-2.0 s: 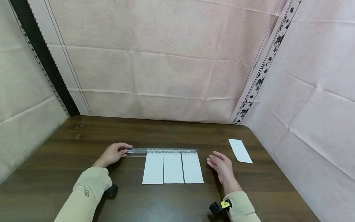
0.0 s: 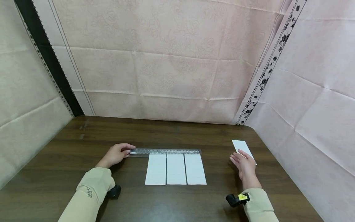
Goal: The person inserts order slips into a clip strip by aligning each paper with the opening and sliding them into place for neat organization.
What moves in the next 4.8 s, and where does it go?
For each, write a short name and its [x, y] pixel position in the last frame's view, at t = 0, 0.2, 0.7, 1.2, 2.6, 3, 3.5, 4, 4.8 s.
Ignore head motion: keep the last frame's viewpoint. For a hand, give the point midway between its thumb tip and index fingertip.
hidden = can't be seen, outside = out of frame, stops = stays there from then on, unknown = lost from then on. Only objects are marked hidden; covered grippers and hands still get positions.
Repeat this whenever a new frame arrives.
white paper order slip: [243, 150] [243, 150] [243, 150] [243, 151] [243, 152] [243, 152] [249, 155] [248, 156] [246, 154]
right hand: [236, 152] [238, 152] [244, 153] [248, 153] [245, 157] [244, 160] [244, 159] [248, 161] [243, 160]

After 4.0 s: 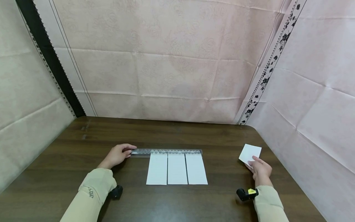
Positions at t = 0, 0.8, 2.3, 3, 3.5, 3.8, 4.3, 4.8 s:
white paper order slip: [250, 155] [247, 154] [236, 150] [229, 147] [224, 146] [220, 145] [214, 145] [209, 145]
right hand: [249, 161] [244, 160] [235, 156] [229, 152] [223, 151] [220, 150] [215, 150] [210, 150]

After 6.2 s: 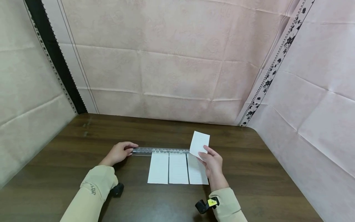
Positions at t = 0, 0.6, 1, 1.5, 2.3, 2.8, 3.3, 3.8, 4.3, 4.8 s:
white paper order slip: [199, 145] [193, 145] [188, 145] [181, 146] [171, 150] [166, 152] [162, 153] [156, 155] [151, 158] [145, 161]
right hand: [200, 150] [194, 150] [189, 150] [182, 152] [172, 155] [167, 157] [163, 158] [157, 160] [151, 163] [145, 167]

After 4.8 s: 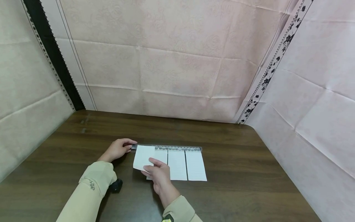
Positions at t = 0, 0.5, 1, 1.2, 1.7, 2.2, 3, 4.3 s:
white paper order slip: [144, 158] [139, 161] [139, 160] [139, 160] [140, 159] [140, 160] [139, 161] [138, 163]
right hand: [144, 164] [140, 166] [139, 164] [140, 164] [140, 163] [141, 162] [146, 165] [156, 161]

